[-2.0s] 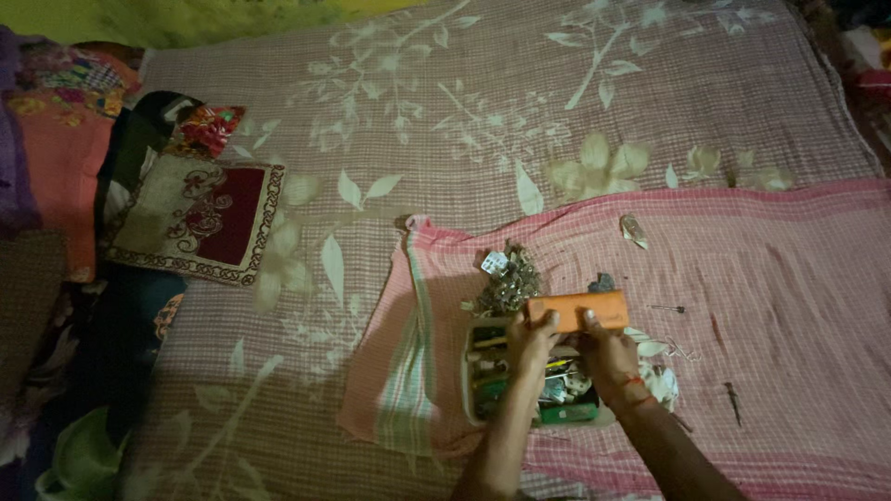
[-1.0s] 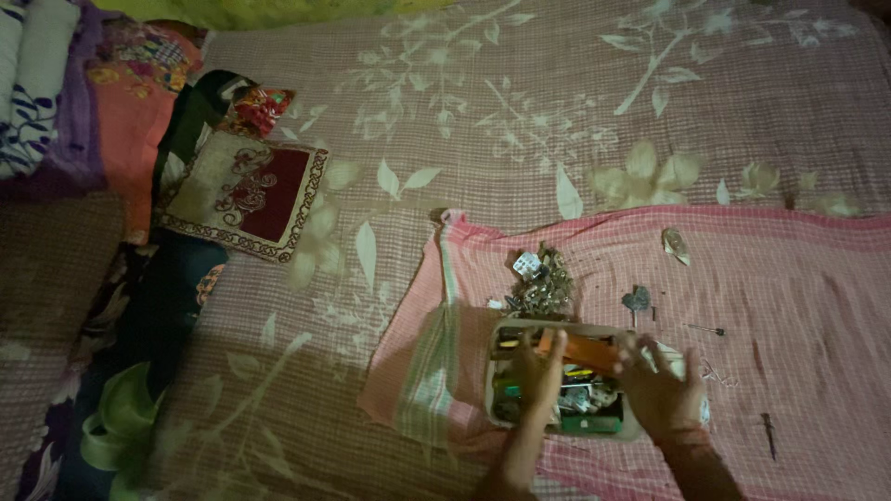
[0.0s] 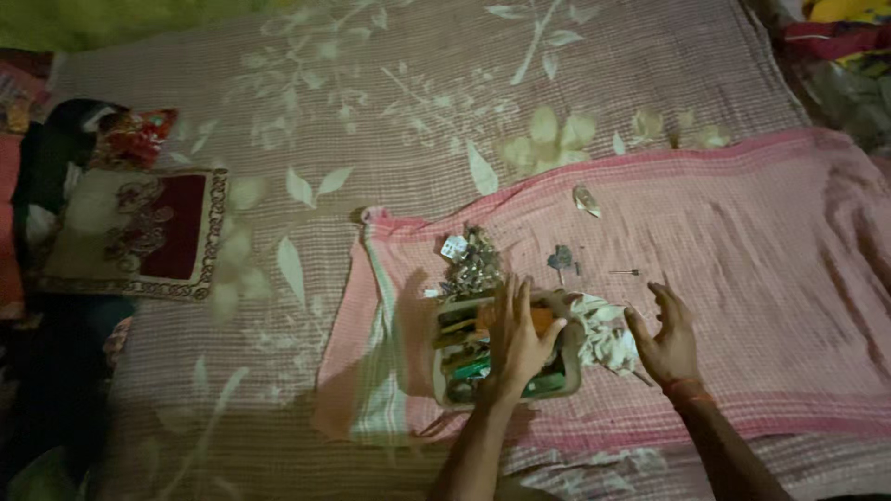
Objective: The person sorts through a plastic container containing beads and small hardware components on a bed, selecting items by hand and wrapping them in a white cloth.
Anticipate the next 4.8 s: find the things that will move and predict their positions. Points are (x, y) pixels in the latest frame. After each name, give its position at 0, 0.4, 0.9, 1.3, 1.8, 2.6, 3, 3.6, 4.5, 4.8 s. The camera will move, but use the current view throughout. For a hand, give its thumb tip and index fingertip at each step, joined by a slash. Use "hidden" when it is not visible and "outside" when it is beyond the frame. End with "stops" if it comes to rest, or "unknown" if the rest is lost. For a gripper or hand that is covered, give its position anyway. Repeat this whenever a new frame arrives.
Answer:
white cloth rag: (606, 335) (606, 335) (599, 308) (644, 295) (641, 287) (574, 295) (575, 333) (592, 343) (794, 357) (829, 357)
flat dark grey metal piece: (560, 257) (560, 257) (560, 257) (563, 254) (552, 249) (552, 323) (550, 332) (553, 342) hidden hidden
left hand: (563, 322)/(527, 278) (591, 310)/(560, 271) (565, 273)/(555, 264) (561, 268)/(554, 264) (551, 249)/(545, 248) (558, 325)/(562, 323) (546, 332)/(552, 331) (548, 339)/(548, 336) (634, 378)/(634, 371) (654, 388)/(644, 389)
right hand: (627, 312)/(651, 283) (639, 328)/(661, 296) (601, 341)/(595, 317) (658, 321)/(666, 310) (653, 315)/(652, 303) (580, 301)/(587, 294) (594, 299)/(576, 307) (610, 317)/(597, 321) (815, 349)/(787, 349) (844, 350)/(814, 351)

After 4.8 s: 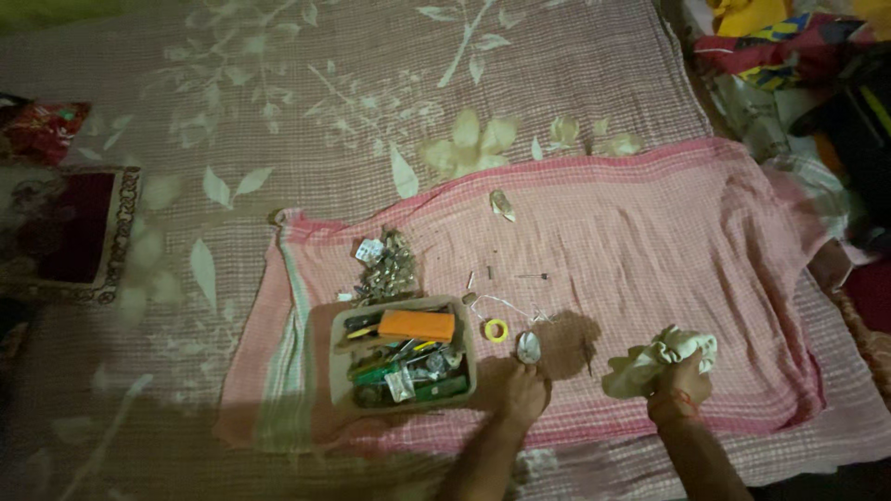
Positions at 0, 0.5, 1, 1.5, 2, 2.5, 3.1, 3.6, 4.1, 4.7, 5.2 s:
white cloth rag: (671, 355) (622, 344) (549, 316) (418, 292) (467, 274) (449, 321) (435, 302) (413, 296) (454, 279) (436, 293) (444, 276)
long grey nail: hidden (538, 335) (454, 292) (440, 287) (425, 281) (415, 277) (406, 262) (408, 260) (424, 263) hidden hidden
left hand: (545, 385)/(537, 386) (548, 340)/(544, 341) (447, 296)/(452, 298) (413, 281)/(425, 274) (418, 279)/(424, 283) (405, 285)/(410, 284) (404, 268)/(417, 273) (398, 259)/(409, 249) (427, 274)/(433, 261) (419, 260)/(421, 258) (416, 254)/(435, 252)
right hand: (698, 345)/(678, 346) (652, 326)/(628, 327) (566, 301)/(550, 299) (425, 304)/(422, 274) (481, 280)/(488, 256) (453, 330)/(441, 315) (416, 312)/(438, 274) (414, 315)/(410, 275) (452, 290)/(459, 256) (428, 314)/(435, 284) (439, 295)/(454, 258)

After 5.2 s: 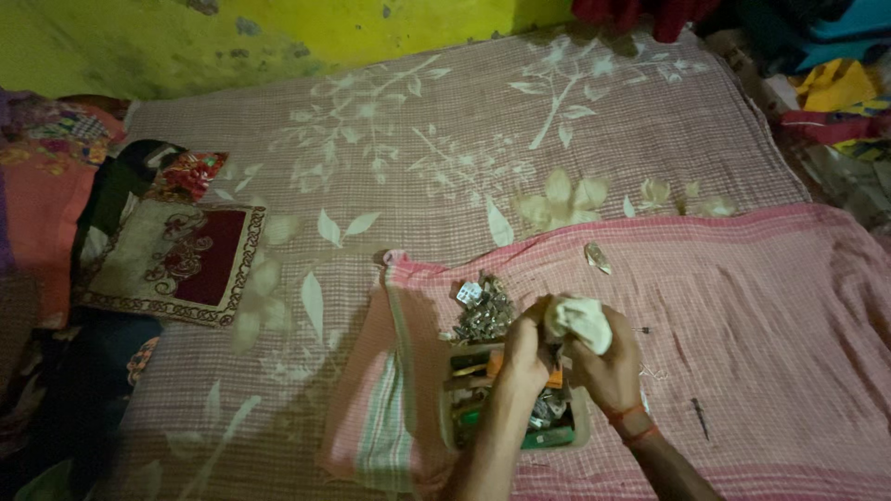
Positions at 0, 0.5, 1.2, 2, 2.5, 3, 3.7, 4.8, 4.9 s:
white cloth rag: (579, 323) (564, 352) (553, 330) (607, 362) (768, 384) (825, 384) (788, 360) (612, 297) (614, 295)
long dark bolt: (700, 419) (700, 419) (700, 419) (700, 419) (700, 419) (703, 393) (706, 353) (580, 307) (584, 303)
left hand: (544, 301)/(563, 301) (526, 294)/(535, 289) (508, 289)/(505, 286) (537, 348)/(530, 335) (630, 341)/(622, 334) (706, 430)/(706, 403) (724, 376)/(694, 332) (620, 355)/(579, 296) (619, 350)/(569, 289)
right hand: (575, 341)/(589, 306) (560, 372)/(565, 342) (553, 344)/(558, 316) (596, 375)/(609, 352) (757, 391)/(762, 374) (811, 390)/(817, 378) (775, 368)/(782, 353) (609, 299)/(617, 275) (612, 288)/(604, 277)

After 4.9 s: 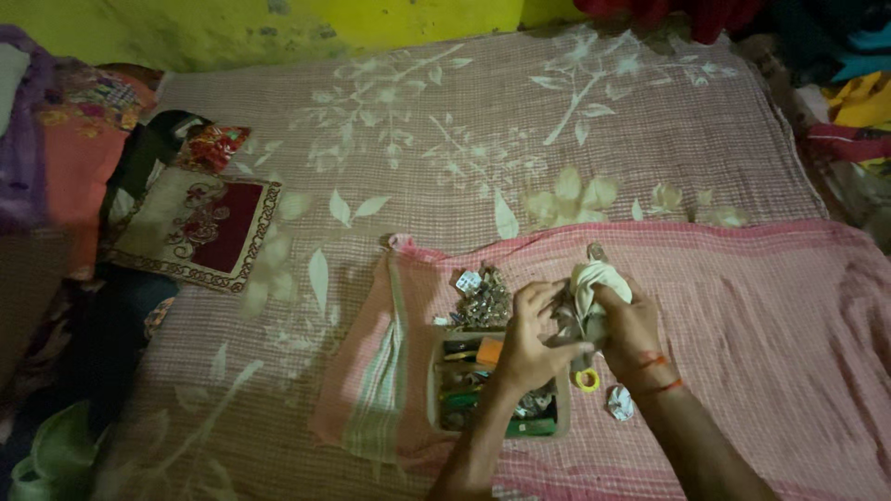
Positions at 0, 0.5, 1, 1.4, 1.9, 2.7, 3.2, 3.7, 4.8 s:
white cloth rag: (597, 292) (600, 296) (603, 301) (603, 306) (625, 309) (697, 318) (686, 294) (687, 300) (611, 314)
long dark bolt: (562, 296) (560, 284) (564, 298) (572, 304) (507, 333) hidden hidden hidden hidden
left hand: (591, 345)/(550, 282) (554, 303)/(551, 276) (554, 300)/(558, 289) (548, 302)/(547, 291) (510, 349)/(500, 326) (563, 320)/(559, 314) (558, 328)/(555, 325) (573, 333)/(570, 330) (592, 324)/(599, 318)
right hand: (595, 286)/(591, 274) (594, 310)/(598, 280) (600, 309)/(609, 281) (607, 302)/(602, 286) (625, 305)/(625, 288) (702, 316)/(702, 303) (688, 290)/(692, 280) (688, 296)/(690, 292) (605, 323)/(605, 298)

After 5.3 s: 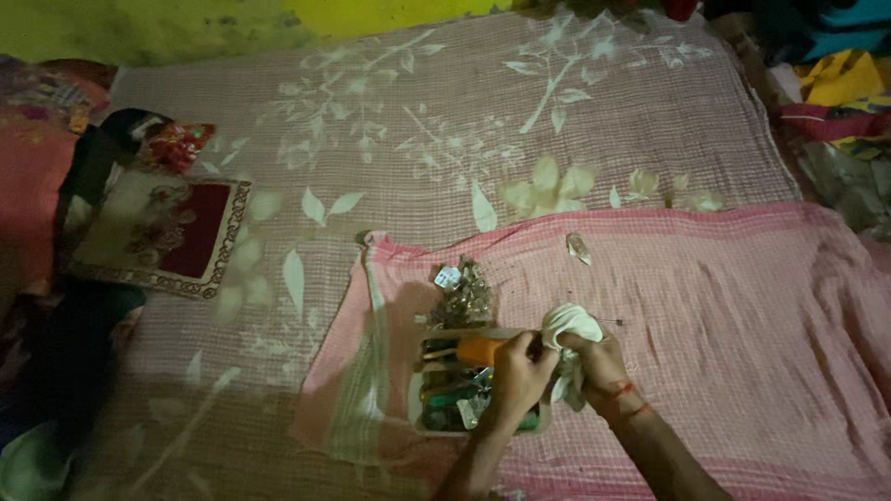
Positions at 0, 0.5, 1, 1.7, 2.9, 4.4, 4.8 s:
white cloth rag: (571, 334) (557, 337) (556, 329) (535, 349) (743, 321) (563, 333) (553, 334)
thin pin with black head: (614, 321) (614, 321) (614, 321) (614, 321) hidden (544, 336) (537, 345)
left hand: (554, 344)/(547, 343) (521, 342)/(525, 363) (496, 341)/(512, 344) (502, 355)/(503, 354) (606, 327)/(607, 322) (541, 341)/(540, 340) (533, 342)/(543, 352)
right hand: (565, 338)/(562, 324) (550, 346)/(553, 316) (544, 335)/(552, 307) (528, 356)/(524, 335) (732, 320)/(739, 306) (559, 327)/(549, 316) (555, 328)/(541, 328)

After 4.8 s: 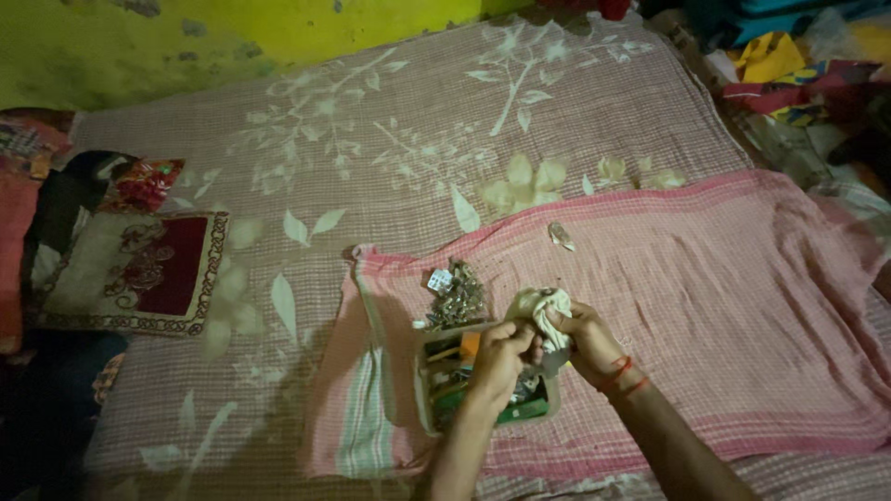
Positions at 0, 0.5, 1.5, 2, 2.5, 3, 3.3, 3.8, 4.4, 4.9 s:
orange rectangular case: (475, 344) (475, 344) (475, 344) (475, 344) (475, 344) (475, 344) (475, 344) (475, 344) (503, 350) (630, 312)
white cloth rag: (548, 317) (548, 315) (525, 358) (535, 344) (533, 330) (567, 318) (638, 307) (576, 413) (571, 406) (698, 369)
plastic container of tools: (486, 379) (486, 379) (486, 379) (486, 379) (486, 379) (486, 379) (486, 379) (475, 380) (491, 384) (608, 341)
thin pin with black head: (535, 331) (536, 334) (506, 335) (501, 342) (515, 359) (519, 367) hidden hidden hidden hidden
left hand: (531, 327)/(542, 335) (545, 333)/(552, 352) (502, 335)/(506, 329) (493, 347)/(496, 332) (519, 367)/(511, 367) (516, 380)/(505, 385) (494, 404)/(480, 387) (420, 392)/(404, 388) (425, 399)/(422, 398) (543, 342)/(536, 338)
right hand: (549, 311)/(537, 313) (552, 308)/(535, 318) (517, 345)/(504, 339) (547, 321)/(524, 321) (529, 336)/(532, 321) (563, 329)/(570, 309) (637, 310)/(651, 300) (559, 389)/(566, 389) (556, 391)/(571, 384) (692, 364)/(700, 354)

